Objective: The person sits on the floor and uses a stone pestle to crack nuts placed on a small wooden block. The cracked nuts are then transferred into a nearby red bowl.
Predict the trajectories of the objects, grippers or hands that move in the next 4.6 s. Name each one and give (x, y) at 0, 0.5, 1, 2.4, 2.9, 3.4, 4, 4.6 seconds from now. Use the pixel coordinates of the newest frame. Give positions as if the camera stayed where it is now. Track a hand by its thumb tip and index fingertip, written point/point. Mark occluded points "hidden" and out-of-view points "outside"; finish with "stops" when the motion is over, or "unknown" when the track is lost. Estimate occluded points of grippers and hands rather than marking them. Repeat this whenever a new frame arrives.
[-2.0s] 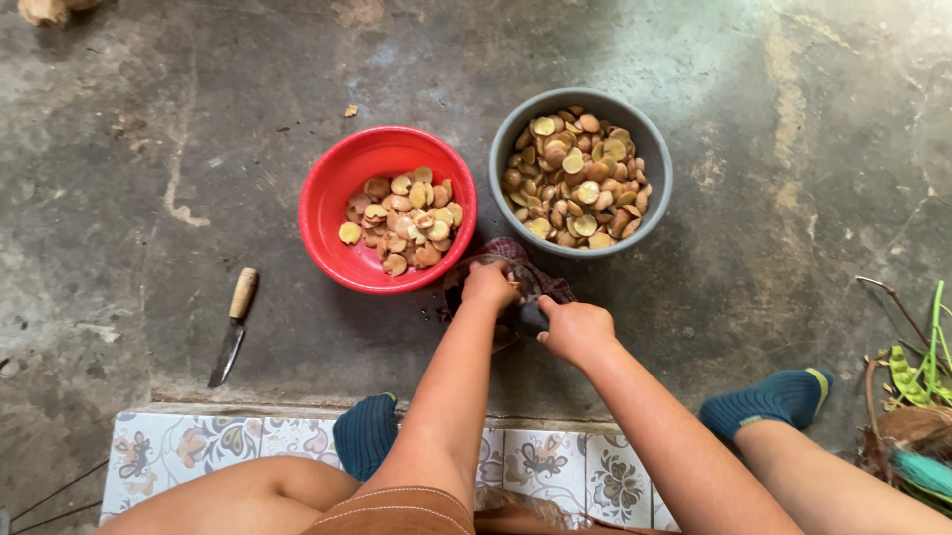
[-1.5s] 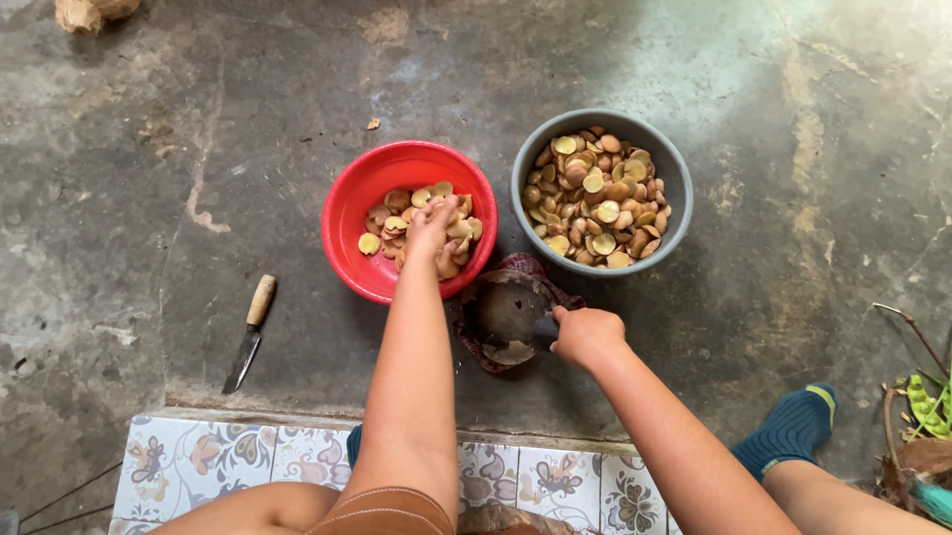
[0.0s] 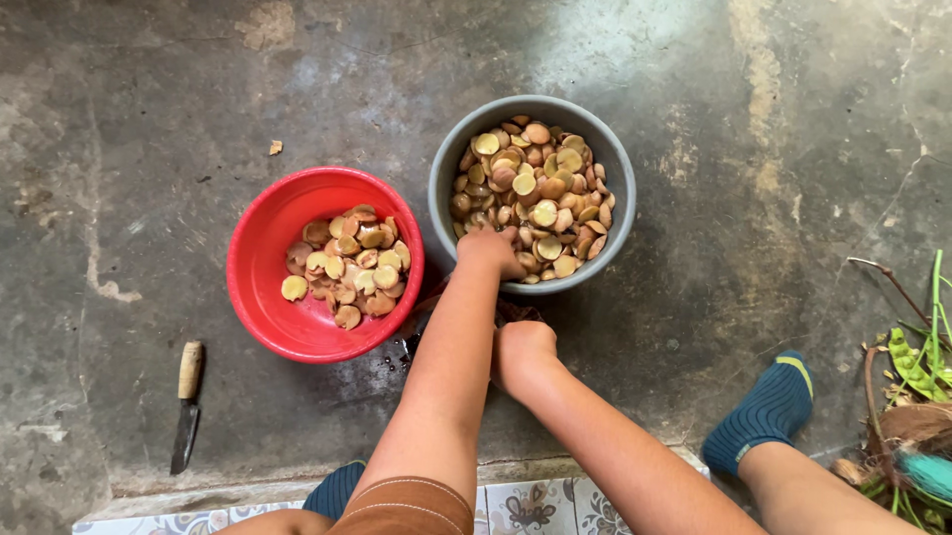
dark stone pestle: hidden hidden hidden (499, 369) (494, 364) (487, 349) (483, 344) (509, 333)
left hand: (524, 278)/(511, 235) (546, 276)/(532, 241) (547, 266)/(538, 249) (464, 338)/(452, 311) (454, 351)/(451, 327) (449, 357)/(462, 317) (462, 306)/(466, 291) (477, 333)/(468, 301)
right hand: (501, 356)/(505, 356) (498, 350)/(503, 353) (501, 355)/(509, 356) (514, 401)/(515, 348) (502, 401)/(514, 353) (493, 384)/(513, 341) (491, 373)/(512, 331) (508, 367)/(535, 336)

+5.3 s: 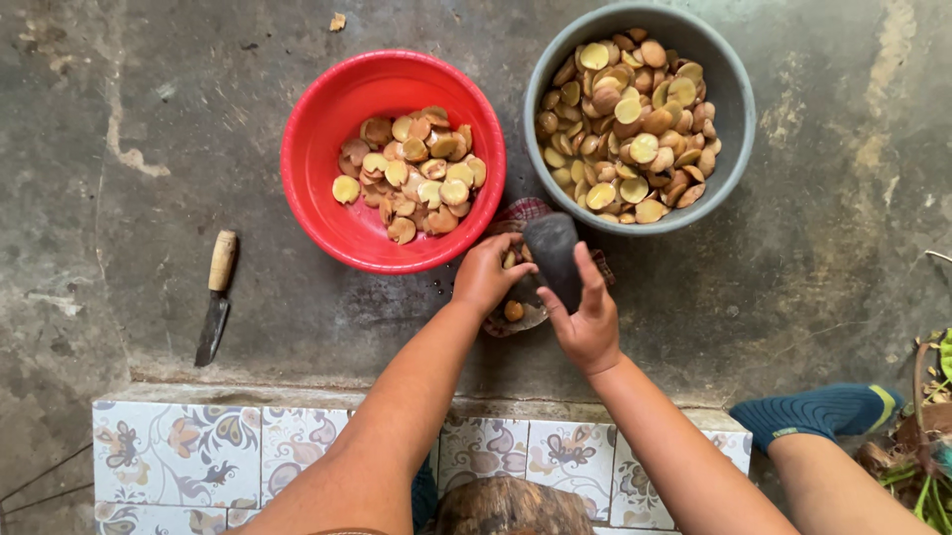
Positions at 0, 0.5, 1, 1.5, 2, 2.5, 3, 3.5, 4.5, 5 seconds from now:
dark stone pestle: (555, 259) (570, 260) (563, 273) (567, 270) (559, 266) (562, 267) (569, 273) (568, 273) (536, 268) (522, 258)
brown nut half: hidden hidden hidden hidden hidden (517, 251) (527, 242) (525, 232) stops
left hand: (530, 268)/(517, 238) (532, 276)/(520, 243) (523, 271)/(521, 250) (539, 276)/(529, 247) (533, 278)/(523, 254) (525, 267)/(519, 240) (530, 256)/(512, 240) (502, 243)/(496, 234) (514, 281)/(497, 254) (513, 279)/(498, 258)
right hand: (540, 289)/(582, 243) (559, 289)/(596, 242) (554, 298)/(586, 253) (560, 295)/(594, 252) (551, 295)/(582, 246) (559, 295)/(590, 248) (563, 300)/(594, 252) (564, 301)/(594, 252) (532, 301)/(563, 249) (523, 292)/(538, 240)

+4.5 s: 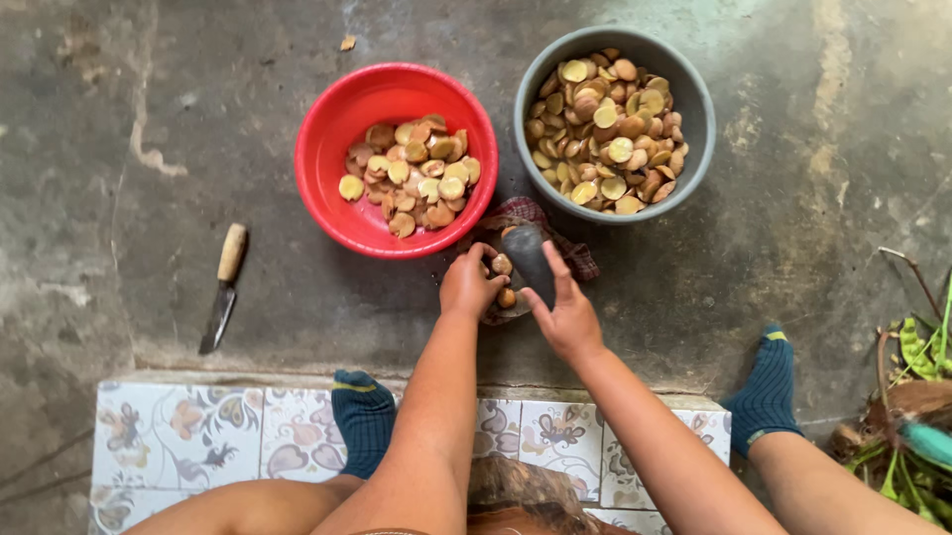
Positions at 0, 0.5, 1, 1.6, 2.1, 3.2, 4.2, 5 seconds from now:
left hand: (507, 283)/(490, 258) (505, 282)/(491, 263) (507, 286)/(495, 266) (509, 281)/(495, 265) (506, 278)/(497, 265) (487, 269)/(480, 260) (478, 261)/(472, 254) (509, 277)/(504, 255)
right hand: (524, 293)/(552, 243) (516, 288)/(530, 239) (516, 295)/(532, 243) (519, 289)/(537, 240) (522, 291)/(538, 247) (516, 274)/(535, 224) (522, 281)/(541, 235) (544, 286)/(556, 242)

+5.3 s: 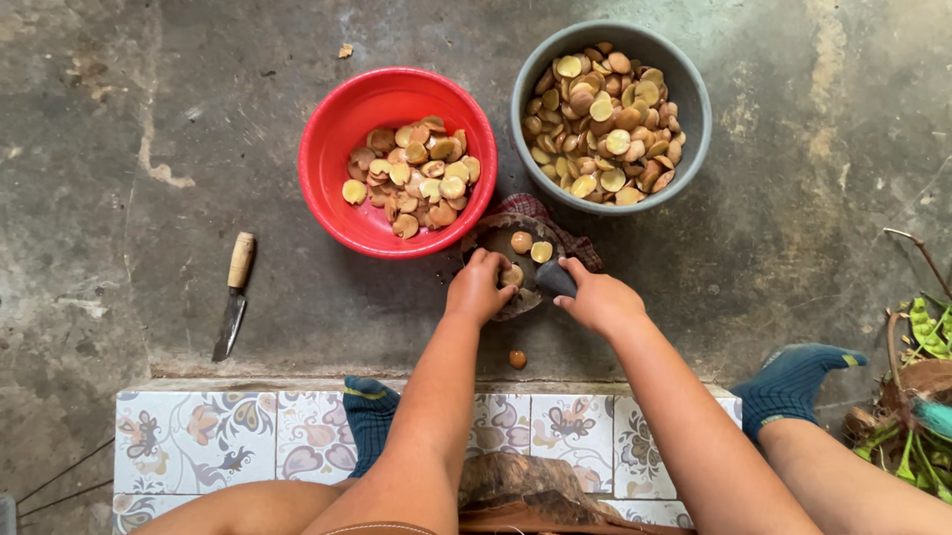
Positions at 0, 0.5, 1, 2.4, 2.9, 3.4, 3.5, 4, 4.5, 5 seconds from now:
dark stone pestle: (555, 279) (555, 281) (554, 278) (526, 248) (512, 240) (512, 254) (509, 272) (516, 284) (550, 285) (548, 281)
brown nut half: (521, 241) (521, 241) (521, 241) (521, 241) (521, 241) (521, 241) (520, 244) (519, 257) (518, 271) hidden
tan nut half: (512, 276) (512, 245) hidden hidden hidden hidden hidden hidden hidden hidden
left hand: (515, 290)/(506, 268) (514, 248)/(509, 238) (526, 255)/(524, 224) (486, 271)/(470, 257) (476, 260)/(466, 246) (469, 262)/(465, 253) (471, 262)/(468, 253) (481, 259)/(477, 247) (520, 276)/(511, 265) (477, 187)/(461, 180)
right hand: (557, 303)/(563, 264) (558, 304)/(564, 263) (557, 303)/(566, 263) (526, 275)/(542, 227) (512, 267)/(528, 219) (514, 283)/(526, 237) (513, 299)/(518, 251) (515, 310)/(525, 262) (553, 308)/(562, 273) (550, 304)/(561, 265)

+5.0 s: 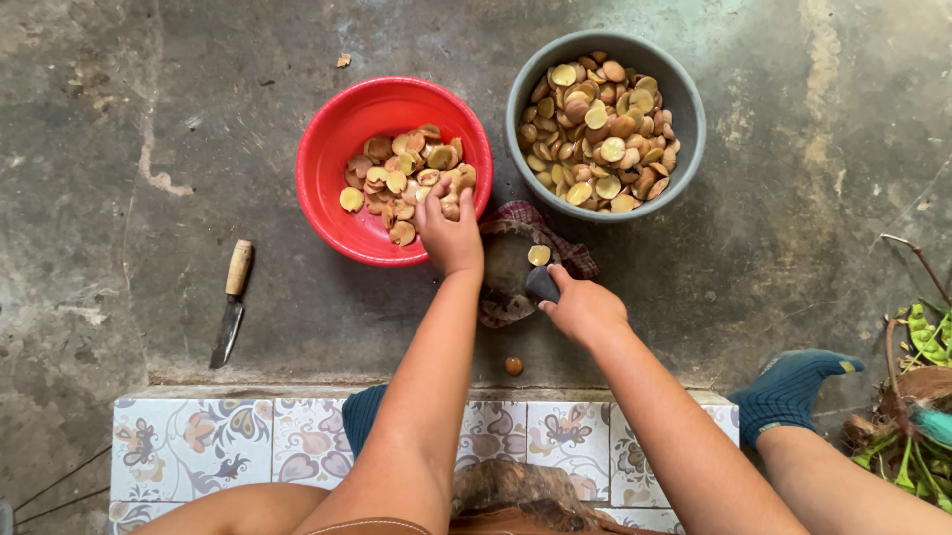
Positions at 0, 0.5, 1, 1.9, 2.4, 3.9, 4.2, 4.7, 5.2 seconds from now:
dark stone pestle: (541, 284) (543, 284) (541, 283) (520, 265) (524, 262) (523, 268) (527, 254) (554, 261) (556, 262)
yellow-faced nut half: (538, 256) (537, 255) (514, 261) hidden hidden hidden (515, 272) (524, 272) (508, 237)
left hand: (470, 191)/(454, 184) (525, 262)/(537, 248) (504, 263)/(490, 262) (507, 278)/(491, 270) (509, 279)/(488, 270) (493, 273)/(486, 261) (492, 271)/(486, 261) (526, 280)/(519, 260) (508, 244)/(488, 227)
right hand: (543, 307)/(554, 269) (541, 306)/(553, 265) (539, 299)/(552, 262) (526, 298)/(530, 254) (523, 288)/(535, 241) (522, 286)/(536, 245) (528, 279)/(545, 241) (555, 279)/(573, 245) (555, 277)/(574, 244)

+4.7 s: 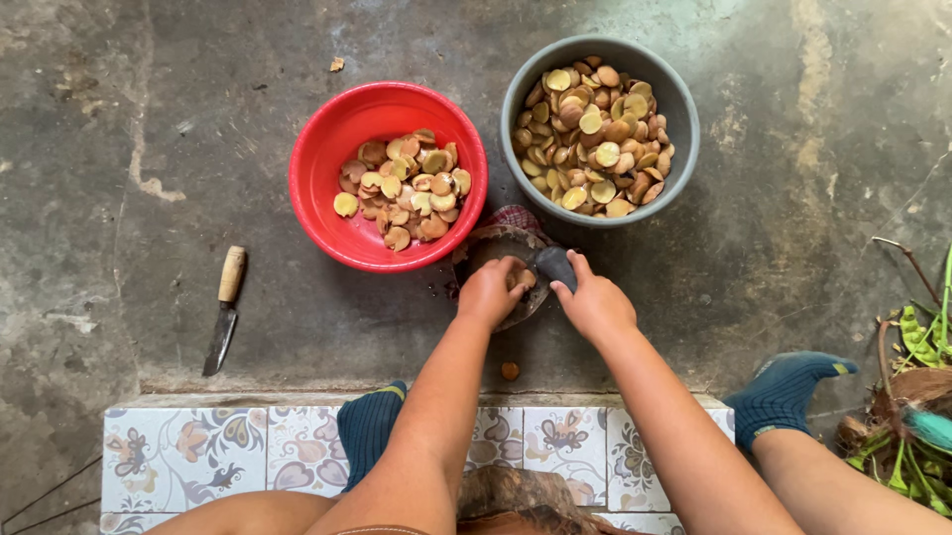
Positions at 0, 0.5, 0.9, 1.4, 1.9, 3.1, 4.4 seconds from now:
dark stone pestle: (555, 267) (557, 268) (556, 267) (535, 267) (517, 266) (525, 275) (552, 276)
yellow-faced nut half: (525, 278) (509, 243) stops
brown nut half: hidden (491, 245) (513, 274) (511, 279) (508, 284) (506, 289) hidden
pale yellow nut half: (487, 275) (493, 278) (497, 279) hidden hidden hidden (483, 253)
left hand: (526, 286)/(519, 266) (509, 250)/(488, 233) (515, 283)/(513, 258) (514, 295)/(495, 278) (507, 298)/(492, 281) (476, 277)/(470, 267) (501, 248)/(493, 240)
right hand: (555, 285)/(573, 251) (555, 284)/(574, 250) (555, 284)/(575, 251) (533, 302)/(548, 261) (521, 298)/(534, 254) (525, 292)/(540, 260) (550, 295)/(565, 260)

